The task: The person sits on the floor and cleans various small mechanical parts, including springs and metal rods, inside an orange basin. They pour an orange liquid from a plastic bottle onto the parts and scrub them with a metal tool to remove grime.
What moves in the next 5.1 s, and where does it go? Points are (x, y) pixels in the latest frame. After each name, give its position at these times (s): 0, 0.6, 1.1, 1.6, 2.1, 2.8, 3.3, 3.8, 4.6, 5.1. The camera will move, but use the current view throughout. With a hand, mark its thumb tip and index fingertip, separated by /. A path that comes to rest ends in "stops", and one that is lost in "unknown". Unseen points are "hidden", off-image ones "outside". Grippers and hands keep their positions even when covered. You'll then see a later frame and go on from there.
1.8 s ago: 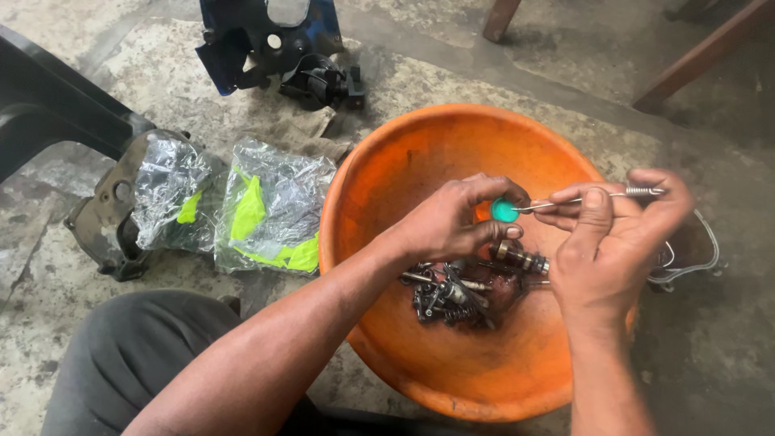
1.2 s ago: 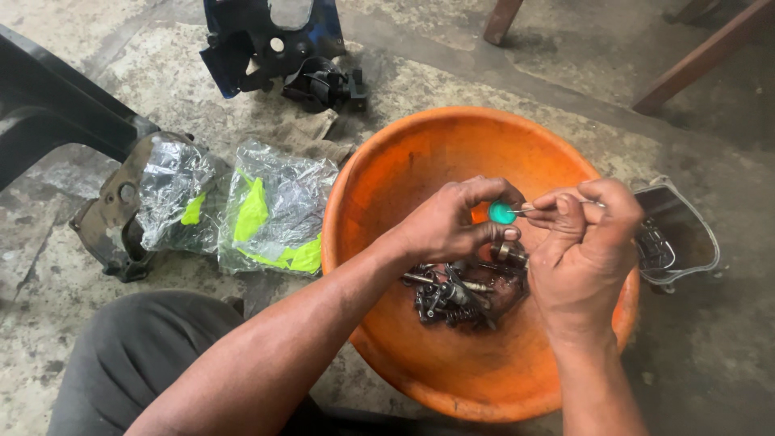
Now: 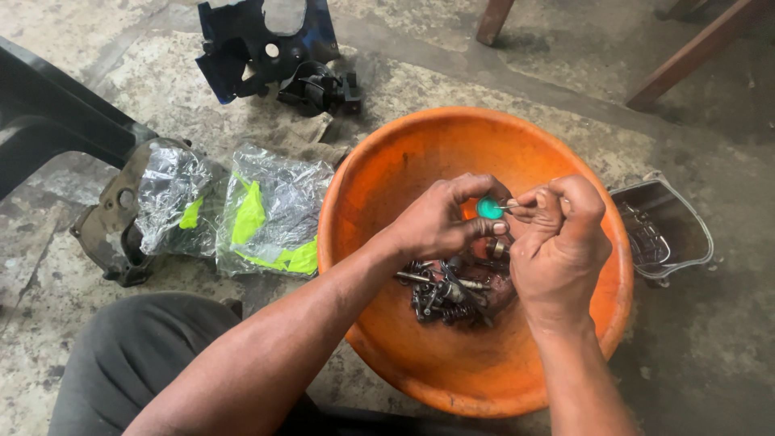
plastic bottle of orange liquid with green cap: (476, 211) (475, 209) (478, 211) (479, 207) (474, 223) (474, 223) (467, 209) (555, 235) outside (664, 212)
thin metal wire tool with coiled end: (544, 205) (540, 206) (561, 194) (572, 191) (563, 191) (527, 199) hidden hidden hidden hidden
metal camshaft with bearings: (500, 249) (500, 249) (500, 249) (500, 249) (500, 249) (500, 249) (500, 249) (512, 252) (521, 254) (457, 240)
left hand: (504, 233)/(507, 205) (501, 230)/(506, 202) (502, 228)/(506, 195) (504, 224)/(513, 198) (499, 215)/(511, 196) (497, 214)/(509, 194) (496, 189)/(511, 153) (594, 271)/(638, 207) (502, 272)/(518, 249) (479, 211)/(487, 219)
right hand: (537, 191)/(557, 185) (535, 189)/(555, 184) (556, 186)/(590, 171) (567, 182)/(602, 169) (559, 181)/(589, 172) (520, 187)/(536, 182) (689, 288)/(706, 249) (608, 216)/(576, 244) outside (734, 199)/(674, 192)

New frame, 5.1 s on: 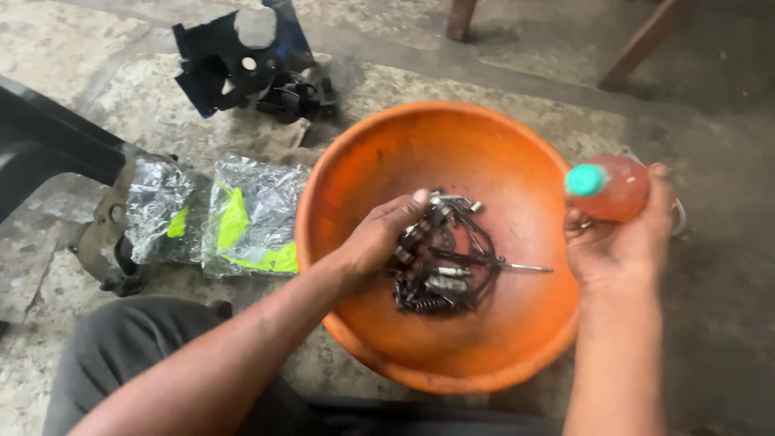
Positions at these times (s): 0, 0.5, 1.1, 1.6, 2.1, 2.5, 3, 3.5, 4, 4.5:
plastic bottle of orange liquid with green cap: (609, 189) (564, 182) (556, 169) (558, 174) (563, 163) (565, 162) (570, 169) (569, 163) (558, 160) (562, 156)
metal camshaft with bearings: (418, 234) (442, 267) (441, 260) (441, 268) (441, 270) (441, 260) (438, 258) (442, 242) (444, 233) (433, 252)
left hand: (429, 204)/(442, 210) (452, 241)/(460, 262) (447, 220)/(452, 247) (445, 198)/(459, 245) (448, 222)/(457, 259) (439, 199)/(454, 242) (444, 228)/(452, 238) (441, 268)/(437, 217) (445, 258)/(451, 218) (425, 193)/(438, 224)
right hand: (668, 170)/(618, 169) (577, 157)/(553, 163) (563, 152)/(555, 144) (564, 155)/(556, 151) (557, 154)/(566, 141) (556, 157)/(577, 140) (566, 155)/(596, 139) (559, 154)/(584, 139) (543, 158)/(571, 143) (549, 150)/(571, 139)

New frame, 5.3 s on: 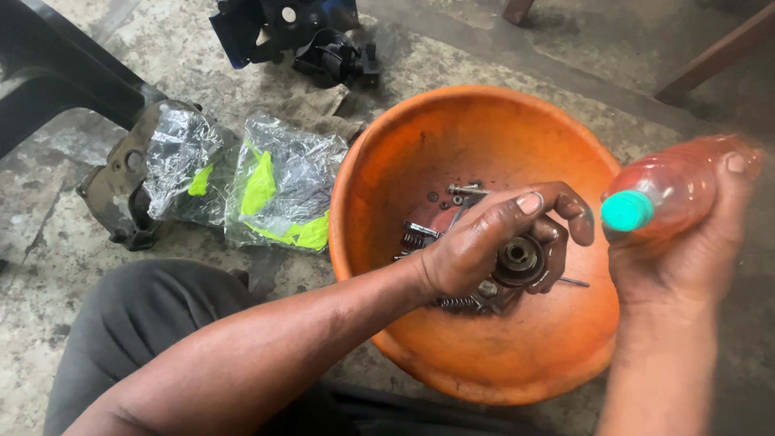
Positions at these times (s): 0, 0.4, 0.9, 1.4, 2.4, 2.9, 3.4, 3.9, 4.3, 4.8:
plastic bottle of orange liquid with green cap: (681, 185) (683, 177) (682, 179) (681, 178) (669, 173) (671, 176) (670, 175) (666, 177) (673, 176) (678, 176)
metal camshaft with bearings: (518, 258) (490, 270) (497, 260) (496, 263) (492, 264) (500, 261) (505, 268) (499, 258) (494, 220) (503, 221)
left hand: (528, 197)/(565, 243) (515, 225)/(521, 241) (532, 215)/(520, 242) (485, 196)/(522, 231) (488, 220)/(516, 216) (482, 216)/(513, 223) (493, 232)/(512, 230) (509, 211)/(508, 214) (506, 198)/(500, 191) (522, 214)/(505, 189)
right hand: (747, 170)/(693, 155) (682, 173)/(686, 156) (680, 171)/(700, 156) (677, 165)/(696, 154) (663, 169)/(722, 146) (662, 174)/(710, 152) (658, 171)/(693, 155) (656, 173)/(686, 156) (668, 175)/(684, 159) (669, 173)/(698, 156)

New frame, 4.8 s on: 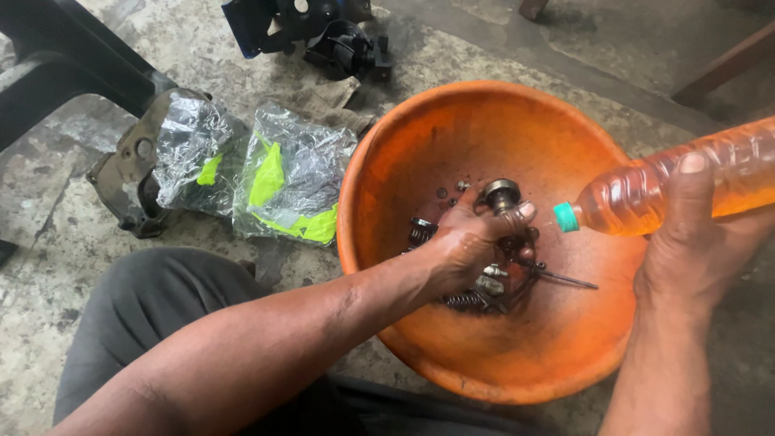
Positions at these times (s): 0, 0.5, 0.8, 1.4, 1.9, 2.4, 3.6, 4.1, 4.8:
plastic bottle of orange liquid with green cap: (693, 177) (687, 176) (688, 179) (686, 180) (675, 173) stops
metal camshaft with bearings: (510, 219) (510, 221) (520, 230) (500, 249) (513, 231) (516, 230) (517, 235) (509, 233) (503, 237)
left hand: (530, 212)/(512, 187) (539, 220)/(515, 181) (546, 240)/(521, 209) (509, 275)/(505, 251) (530, 249)/(526, 215) (511, 200)/(521, 231) (522, 195)/(537, 224) (511, 187)/(529, 226) (518, 204)/(524, 222)
right hand: (684, 172)/(713, 156) (674, 169)/(708, 157) (678, 173)/(704, 159) (674, 178)/(732, 154) (669, 171)/(717, 148) (673, 171)/(709, 151) (667, 171)/(702, 153) (668, 172)/(698, 155) (667, 168)/(713, 145)

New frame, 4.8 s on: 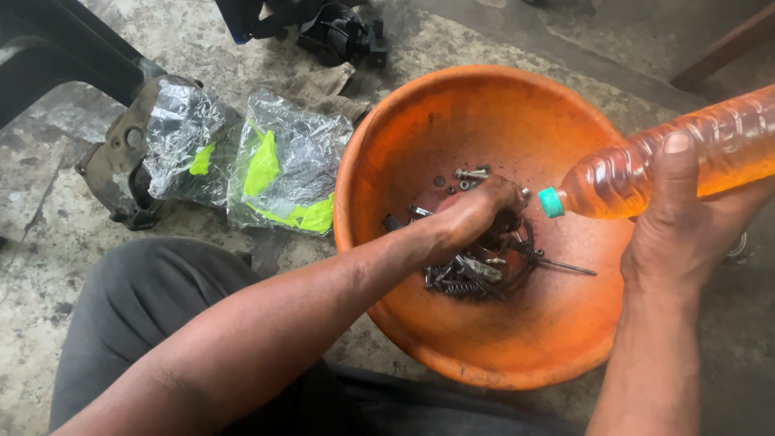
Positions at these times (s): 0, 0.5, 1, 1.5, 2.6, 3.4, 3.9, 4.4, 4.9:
plastic bottle of orange liquid with green cap: (676, 155) (679, 155) (680, 150) (686, 149) (693, 150) (693, 148) (688, 149) (692, 150) (700, 117)
metal camshaft with bearings: (503, 225) (500, 235) (514, 225) (510, 220) (514, 223) (515, 210) (517, 216) (488, 225) (491, 212)
left hand: (517, 191)/(523, 210) (526, 206)/(530, 218) (518, 182)/(540, 223) (512, 173)/(539, 216) (518, 179)/(532, 226) (517, 172)/(535, 206) (518, 174)/(532, 210) (508, 175)/(519, 200) (503, 208)/(518, 188)
right hand: (668, 151)/(714, 128) (670, 154)/(719, 130) (672, 150)/(729, 124) (661, 146)/(718, 128) (673, 160)/(737, 125) (683, 161)/(755, 119) (677, 156)/(744, 121) (682, 161)/(766, 127) (654, 124)/(742, 107)

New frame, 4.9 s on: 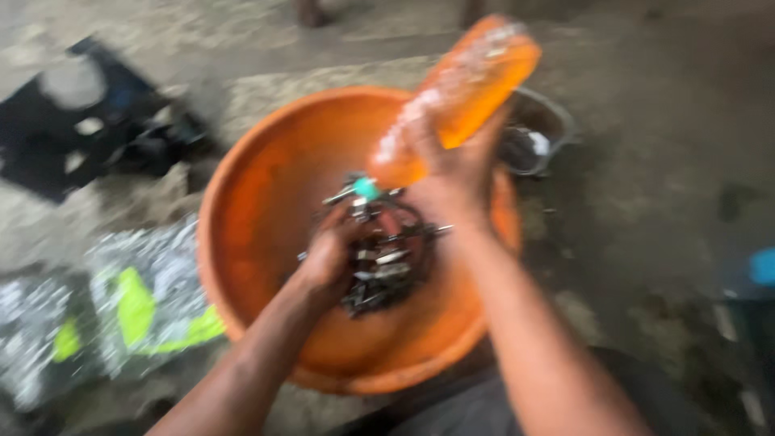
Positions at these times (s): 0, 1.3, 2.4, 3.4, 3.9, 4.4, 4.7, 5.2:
plastic bottle of orange liquid with green cap: (451, 103) (458, 121) (472, 115) (483, 105) (481, 104) (484, 105) (478, 104) (484, 102)
metal camshaft with bearings: (360, 236) (357, 234) (359, 225) (354, 204) (358, 207) (355, 212) (370, 234) (377, 222)
left hand: (368, 229)/(373, 205) (347, 196)/(376, 210) (370, 212)/(372, 197) (345, 204)/(358, 156) (347, 201)/(360, 158) (351, 188)/(357, 181) (386, 242)/(379, 212) (402, 244)/(383, 205)
right hand: (418, 123)/(478, 83) (422, 129)/(479, 94) (433, 125)/(498, 91) (433, 126)/(513, 83) (433, 131)/(523, 82) (432, 127)/(521, 78) (427, 136)/(517, 80) (433, 132)/(521, 79)

